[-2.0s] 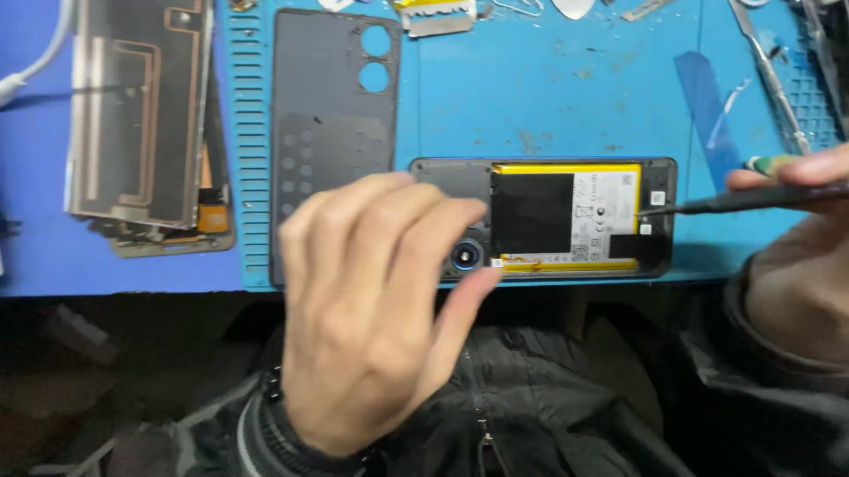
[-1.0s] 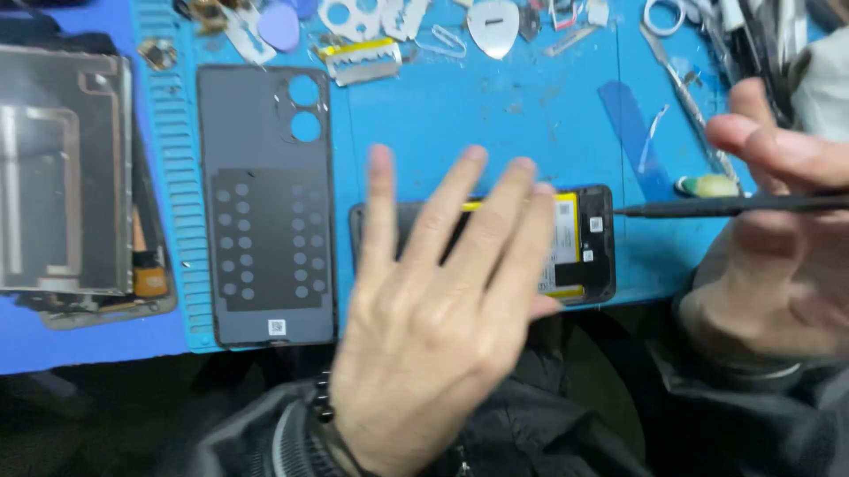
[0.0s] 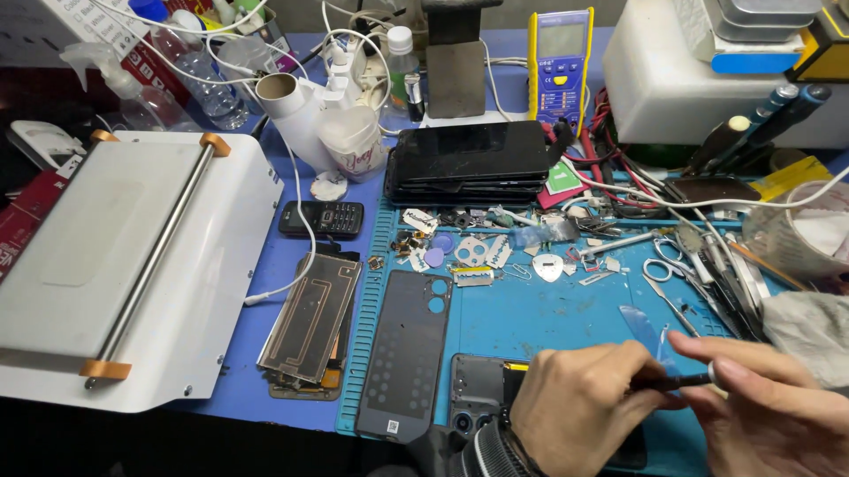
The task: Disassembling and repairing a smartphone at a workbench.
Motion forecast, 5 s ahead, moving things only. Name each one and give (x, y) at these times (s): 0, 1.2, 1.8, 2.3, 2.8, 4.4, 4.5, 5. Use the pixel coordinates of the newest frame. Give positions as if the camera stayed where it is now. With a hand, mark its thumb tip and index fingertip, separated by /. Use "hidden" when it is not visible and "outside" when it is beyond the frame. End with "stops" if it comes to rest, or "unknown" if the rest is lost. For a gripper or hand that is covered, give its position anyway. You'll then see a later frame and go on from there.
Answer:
black precision screwdriver: (683, 380) (672, 379) (670, 378) (669, 369) (725, 366) (748, 367) (762, 373) (723, 398)
opened smartphone with exposed battery: (537, 404) (540, 403) (540, 400) (538, 402) (533, 400) (555, 383) (555, 383) (562, 396)
left hand: (656, 397)/(647, 378) (619, 384)/(617, 385) (612, 383)/(614, 385) (613, 379)/(614, 383) (623, 375)/(617, 381) (401, 302)/(406, 285) (406, 317)/(408, 293) (620, 450)/(598, 356)
right hand: (698, 385)/(732, 369) (701, 390)/(714, 350) (693, 377)/(713, 350) (701, 370)/(707, 328) (752, 359)/(817, 315) (812, 391)/(776, 344) (834, 380)/(793, 345) (771, 397)/(765, 360)

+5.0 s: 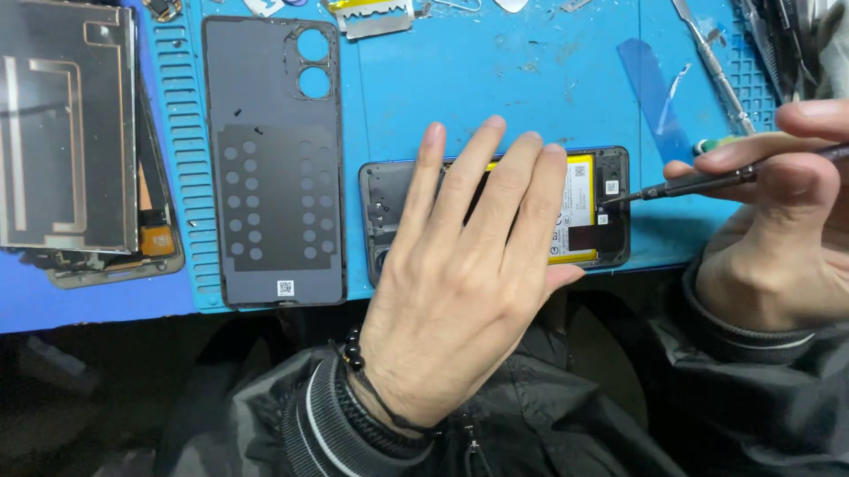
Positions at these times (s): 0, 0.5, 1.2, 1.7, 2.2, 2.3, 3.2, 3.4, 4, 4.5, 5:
black precision screwdriver: (723, 178) (756, 181) (646, 213) (648, 206) (635, 201) (641, 182) (636, 197) (646, 177) (718, 153) (724, 144) (715, 144)
opened smartphone with exposed battery: (495, 216) (498, 218) (476, 247) (474, 243) (478, 225) (477, 225) (480, 222) (481, 221) (477, 226) (476, 231) (487, 243)
left hand: (571, 272)/(554, 149) (573, 278)/(553, 164) (662, 250)/(626, 214) (656, 237)/(635, 217) (583, 192)/(579, 196) (579, 184)/(576, 185) (582, 194)/(572, 203) (580, 195)/(568, 199) (572, 197)/(565, 212) (586, 196)/(566, 215) (177, 114)/(174, 118)
right hand: (815, 167)/(803, 109) (786, 167)/(792, 128) (663, 254)/(705, 181) (663, 205)/(764, 163) (659, 204)/(742, 173) (704, 168)/(724, 130) (656, 194)/(711, 162) (676, 195)/(693, 123) (772, 139)/outside (777, 121)/outside (760, 113)/outside

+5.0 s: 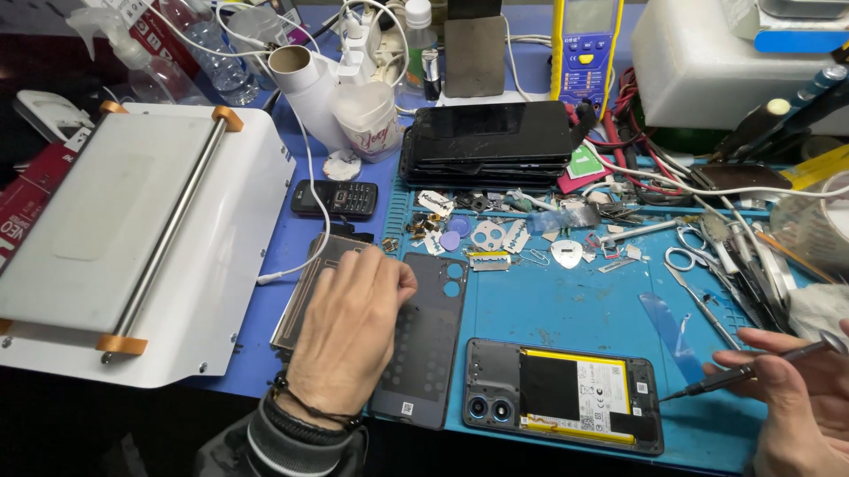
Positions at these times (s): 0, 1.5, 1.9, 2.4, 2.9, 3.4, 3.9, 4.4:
black precision screwdriver: (746, 371) (744, 373) (747, 376) (764, 386) (742, 382) (701, 371) (664, 373) (674, 354)
opened smartphone with exposed battery: (561, 396) (560, 395) (556, 364) (555, 364) (556, 362) (562, 353) (551, 361) (548, 354)
left hand: (403, 290)/(402, 291) (655, 467)/(635, 352) (637, 432)/(629, 329) (642, 426)/(622, 341) (639, 421)/(620, 340) (667, 409)/(639, 322) (669, 380)/(640, 364) (610, 356)/(621, 361)
right hand: (775, 354)/(842, 306) (777, 364)/(834, 325) (778, 367)/(838, 330) (778, 370)/(797, 363) (769, 372)/(762, 355) (729, 396)/(770, 360) (723, 405)/(717, 367) (715, 359)/(730, 329)

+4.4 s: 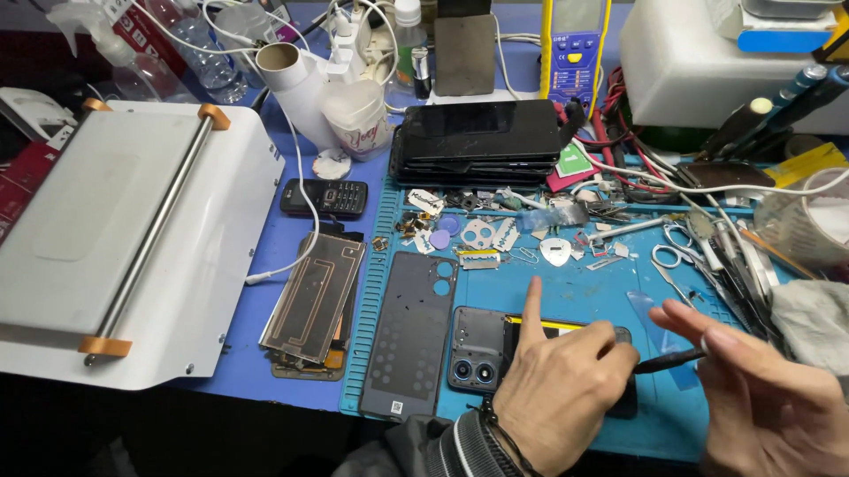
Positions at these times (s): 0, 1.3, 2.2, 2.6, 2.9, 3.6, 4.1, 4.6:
black precision screwdriver: (667, 360) (664, 366) (668, 370) (670, 366) (715, 374) stops
left hand: (604, 362)/(614, 367) (617, 361)/(612, 372) (617, 360)/(611, 374) (616, 360)/(609, 374) (617, 361)/(613, 366) (620, 360)/(616, 361) (619, 364)/(616, 363) (549, 349)/(556, 339)
right hand: (708, 366)/(724, 336) (702, 370)/(701, 325) (697, 360)/(727, 346) (712, 368)/(740, 324) (771, 356)/(805, 323) (766, 346)/(805, 309) (766, 346)/(804, 309) (764, 340)/(813, 306)

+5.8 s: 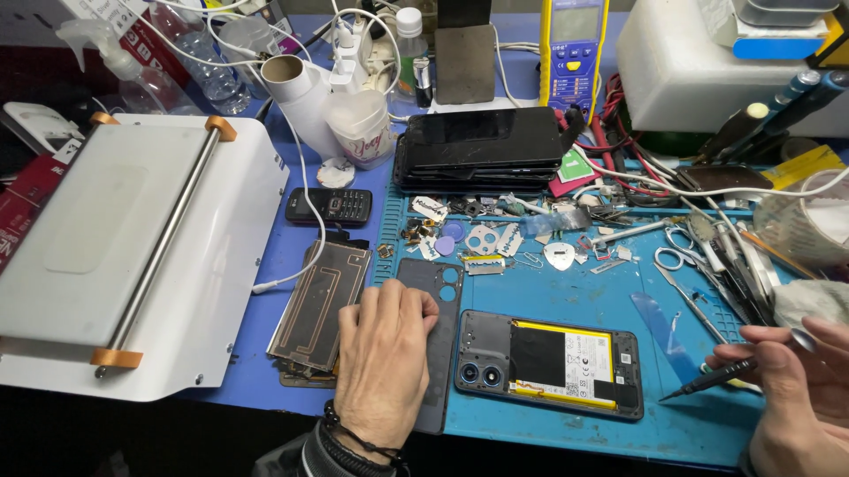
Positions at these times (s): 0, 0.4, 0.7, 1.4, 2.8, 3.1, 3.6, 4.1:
black precision screwdriver: (730, 371) (725, 363) (747, 393) (735, 409) (672, 411) (664, 399) (662, 406) (664, 399)
opened smartphone with exposed battery: (549, 364) (545, 360) (547, 365) (549, 353) (548, 359) (543, 358) (537, 357) (534, 356)
left hand: (429, 318)/(426, 322) (603, 417)/(586, 336) (626, 416)/(599, 328) (620, 417)/(593, 328) (675, 445)/(669, 378) (610, 389)/(616, 390) (601, 396)/(616, 394) (613, 391)/(616, 388)
right hand: (780, 345)/(813, 307) (783, 344)/(811, 313) (790, 380)/(840, 360) (783, 399)/(769, 395) (672, 438)/(716, 403) (699, 406)/(696, 373) (690, 409)/(741, 398) (697, 409)/(707, 376)

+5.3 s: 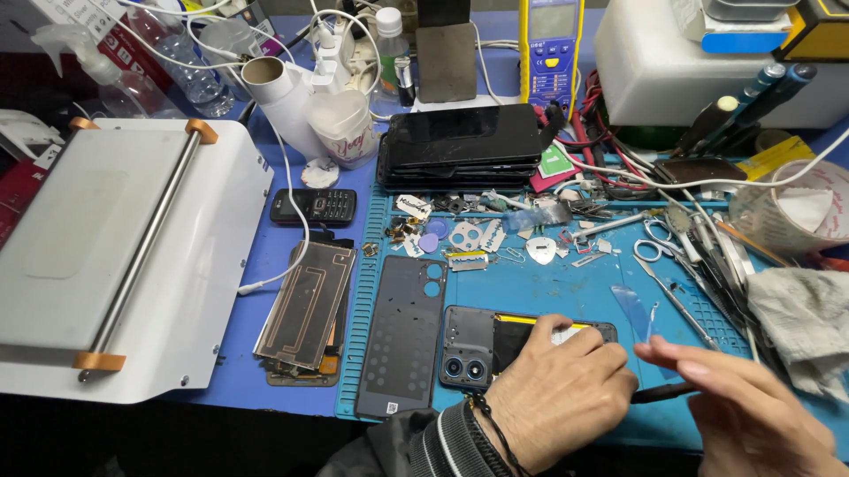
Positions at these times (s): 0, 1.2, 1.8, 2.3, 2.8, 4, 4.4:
black precision screwdriver: (666, 392) (701, 378) (712, 363) (733, 375) (753, 386) (697, 427) (679, 418)
left hand: (615, 386)/(612, 386) (616, 386)/(609, 390) (614, 382)/(605, 383) (402, 306)/(399, 303) (466, 337)/(461, 304) (633, 436)/(655, 395) (645, 426)/(640, 375)
right hand: (680, 394)/(684, 366) (734, 370)/(793, 326) (750, 344)/(801, 306) unknown

